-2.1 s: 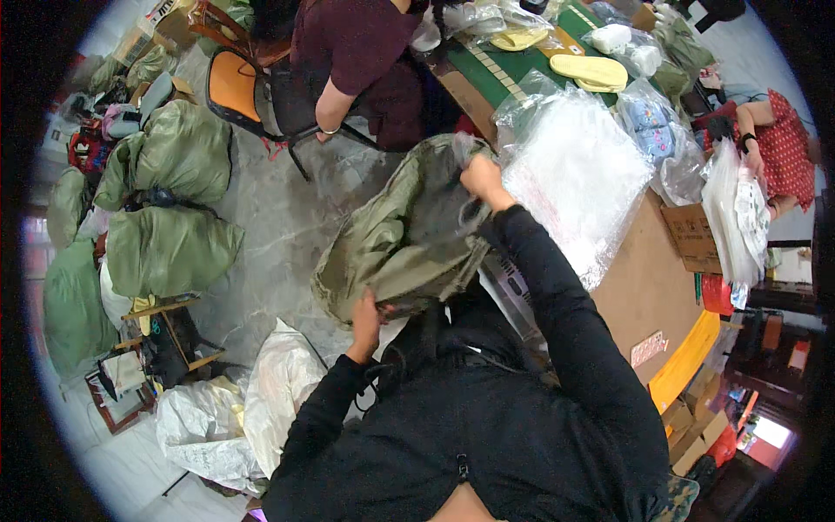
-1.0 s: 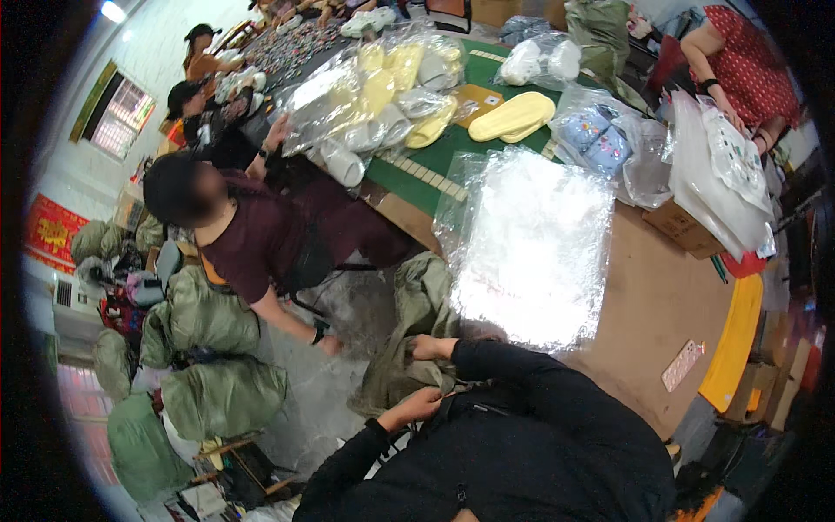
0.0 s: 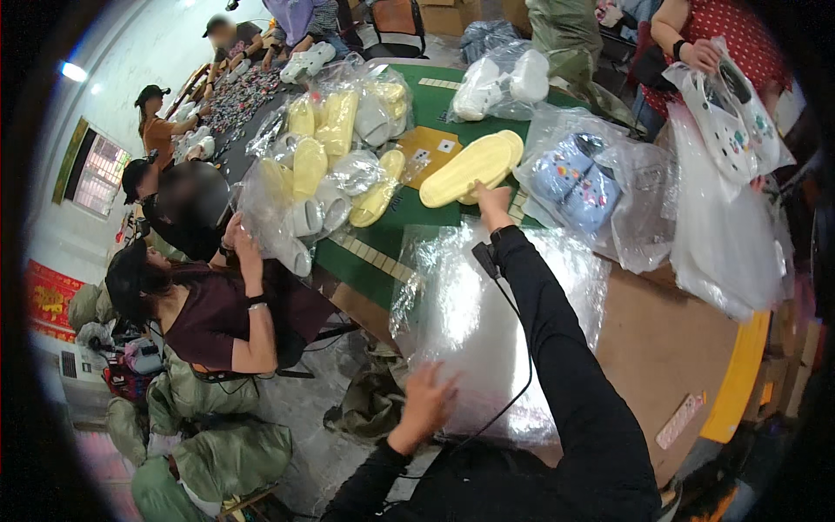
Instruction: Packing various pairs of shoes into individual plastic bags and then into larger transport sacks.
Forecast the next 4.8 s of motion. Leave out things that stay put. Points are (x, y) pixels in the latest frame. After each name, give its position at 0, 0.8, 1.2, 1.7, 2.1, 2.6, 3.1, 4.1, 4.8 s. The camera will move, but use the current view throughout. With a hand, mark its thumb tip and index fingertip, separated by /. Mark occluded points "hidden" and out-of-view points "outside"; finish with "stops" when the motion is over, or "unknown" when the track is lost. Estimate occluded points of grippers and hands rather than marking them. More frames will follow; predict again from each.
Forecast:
yellow slide slipper: (467, 170) (425, 140) (485, 308) (547, 422) (565, 424) (535, 399) (552, 362) (516, 357) (519, 333)
yellow slide slipper: (501, 168) (419, 187) (408, 354) (451, 445) (477, 398) (485, 375) (516, 375) (467, 369) (464, 363)
left hand: (456, 394)/(460, 375) (474, 397)/(486, 379) (412, 338)/(455, 322) (475, 396)/(484, 374) (467, 378)/(475, 377) (470, 368)/(468, 366) (499, 375)/(495, 368) (475, 409)/(489, 391) (484, 405)/(494, 391)
right hand: (475, 182)/(498, 186) (472, 141)/(469, 134) (513, 261)/(473, 251) (506, 402)/(467, 366) (570, 409)/(540, 392) (548, 401)/(557, 386) (550, 377)/(566, 358) (482, 381)/(491, 372) (476, 354)/(489, 336)

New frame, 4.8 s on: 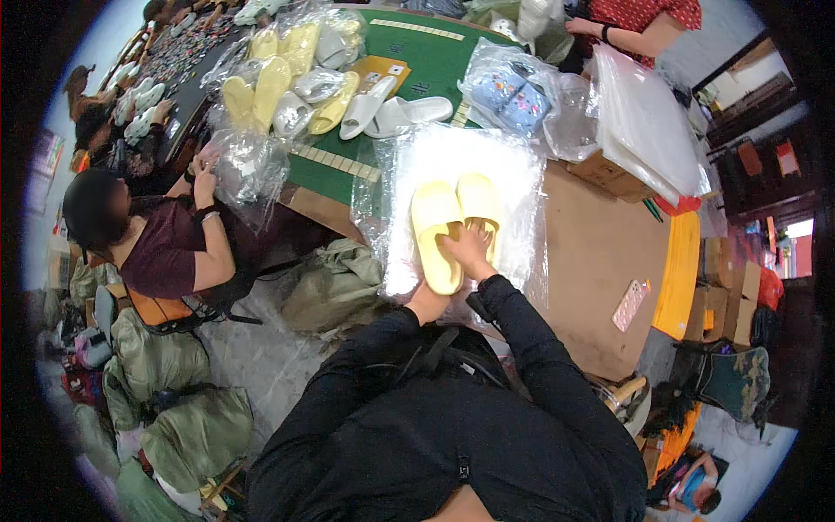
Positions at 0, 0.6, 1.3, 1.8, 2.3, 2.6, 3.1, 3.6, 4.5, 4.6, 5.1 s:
olive green woven sack: (333, 284) (333, 284) (333, 284) (333, 284) (333, 284) (333, 284) (333, 284) (333, 284) (347, 304) (346, 320) (344, 326)
yellow slide slipper: (480, 217) (522, 275) (490, 296) (506, 282) (499, 282) (539, 266) (525, 218) (477, 217) (301, 250) (297, 275) (335, 308)
yellow slide slipper: (437, 234) (515, 303) (507, 335) (508, 325) (498, 325) (506, 292) (482, 229) (438, 227) (292, 273) (292, 294) (327, 320)
clear plastic bag: (467, 202) (467, 202) (457, 212) (461, 212) (466, 217) (470, 223) (473, 230) (451, 222) (298, 267) (297, 289) (330, 315)
left hand: (454, 289)/(461, 275) (460, 301)/(472, 287) (458, 287)/(461, 277) (449, 270)/(462, 253) (456, 249)/(462, 238) (468, 262)/(478, 248) (504, 294)/(519, 289) (487, 264)/(494, 255) (389, 332)/(383, 329) (397, 339)/(390, 336) (402, 370)/(409, 358)
right hand: (443, 236)/(452, 222) (527, 297)/(517, 288) (524, 336)/(509, 318) (525, 325)/(512, 310) (511, 318)/(502, 306) (521, 289)/(520, 282) (498, 242)/(504, 238) (473, 285)/(470, 262) (361, 263)/(345, 257) (340, 291)/(327, 292) (351, 316)/(352, 312)

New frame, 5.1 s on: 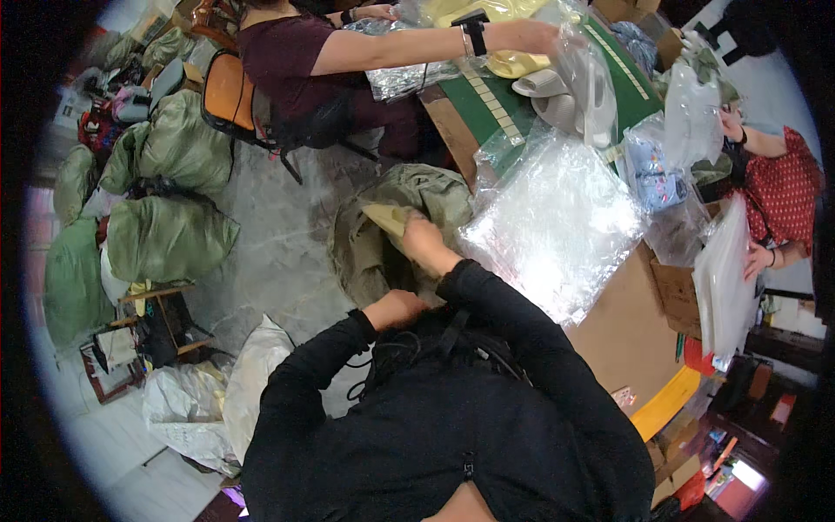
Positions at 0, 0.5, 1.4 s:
olive green woven sack: (395, 238) (407, 238) (423, 241)
yellow slide slipper: (402, 217) (420, 239) (439, 246)
yellow slide slipper: (388, 221) (404, 240) (422, 246)
clear plastic bag: (395, 219) (413, 239) (432, 247)
left hand: (414, 311)/(426, 307) (429, 313)/(438, 308) (354, 250)/(352, 237)
right hand: (412, 235)/(414, 232) (439, 289)/(438, 284) (453, 314)/(459, 300)

